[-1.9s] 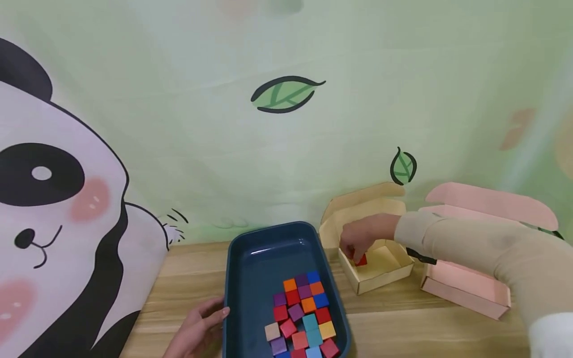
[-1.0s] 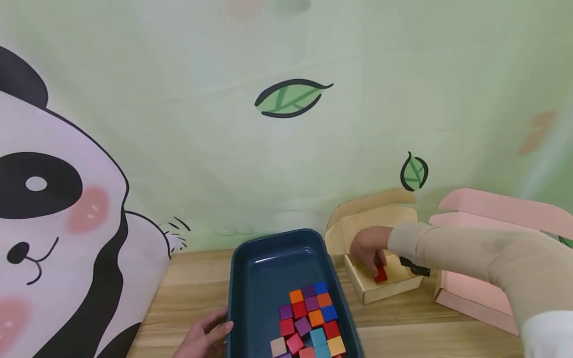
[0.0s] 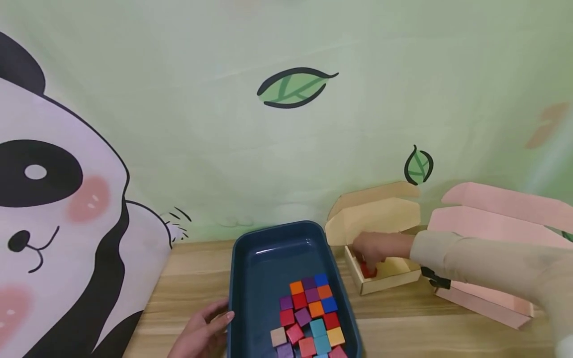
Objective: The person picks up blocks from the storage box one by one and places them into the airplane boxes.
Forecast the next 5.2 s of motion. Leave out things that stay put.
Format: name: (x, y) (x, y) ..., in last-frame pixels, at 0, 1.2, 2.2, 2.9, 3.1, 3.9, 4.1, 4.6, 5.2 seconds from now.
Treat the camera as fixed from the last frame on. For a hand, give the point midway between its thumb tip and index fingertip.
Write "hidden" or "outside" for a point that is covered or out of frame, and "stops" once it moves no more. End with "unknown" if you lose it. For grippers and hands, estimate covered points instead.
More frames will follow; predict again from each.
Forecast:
orange wooden cube: (296, 287) (296, 287) (293, 288) (292, 286) (294, 279) (331, 251) (342, 246) (360, 242) (370, 247)

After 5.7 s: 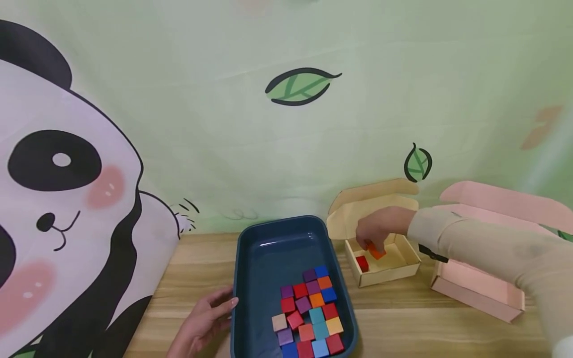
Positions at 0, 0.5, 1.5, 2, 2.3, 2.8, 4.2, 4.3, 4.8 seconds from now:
orange wooden cube: (376, 251) (370, 262) stops
red wooden cube: (300, 290) (300, 290) (300, 290) (300, 290) (301, 291) (299, 284) (337, 248) (345, 247) (361, 243)
right hand: (366, 246) (362, 254) (334, 242) (295, 268) (289, 278) (290, 276) (329, 241) (336, 242) (350, 238)

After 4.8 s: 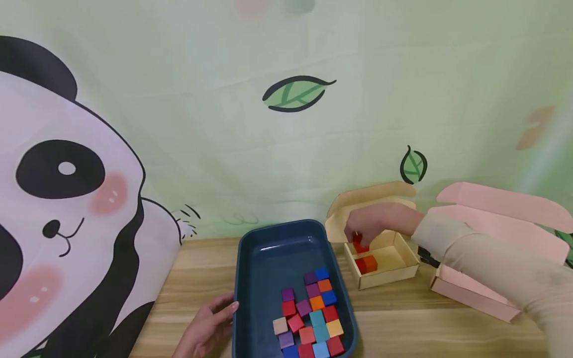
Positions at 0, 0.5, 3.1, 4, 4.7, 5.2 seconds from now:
red wooden cube: (360, 245) (366, 239) (360, 260) (352, 252) stops
right hand: (349, 240) (354, 236) (362, 259) unknown

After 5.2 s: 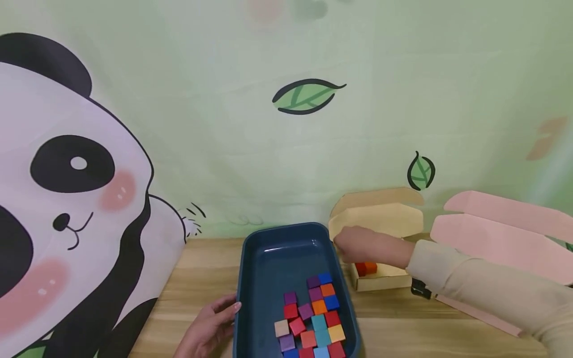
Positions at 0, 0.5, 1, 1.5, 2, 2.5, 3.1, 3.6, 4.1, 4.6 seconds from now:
red wooden cube: (290, 311) (290, 311) (295, 301) (300, 290) (304, 280) (344, 262) (367, 256) (370, 260) (365, 266) (366, 271)
right hand: (338, 251) (290, 291) (285, 309) (285, 304) (302, 271) (336, 259) (357, 255) (360, 259) (356, 261) (355, 262)

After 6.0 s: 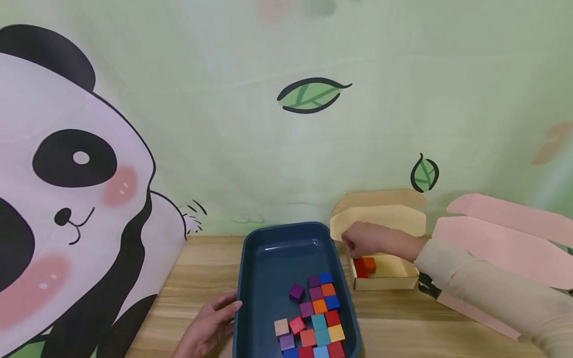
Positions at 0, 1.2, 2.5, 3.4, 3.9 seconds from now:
pinkish-red wooden cube: (296, 325) (295, 325) (368, 266) stops
right hand: (345, 249) (288, 316) (361, 262) (355, 258) (357, 256)

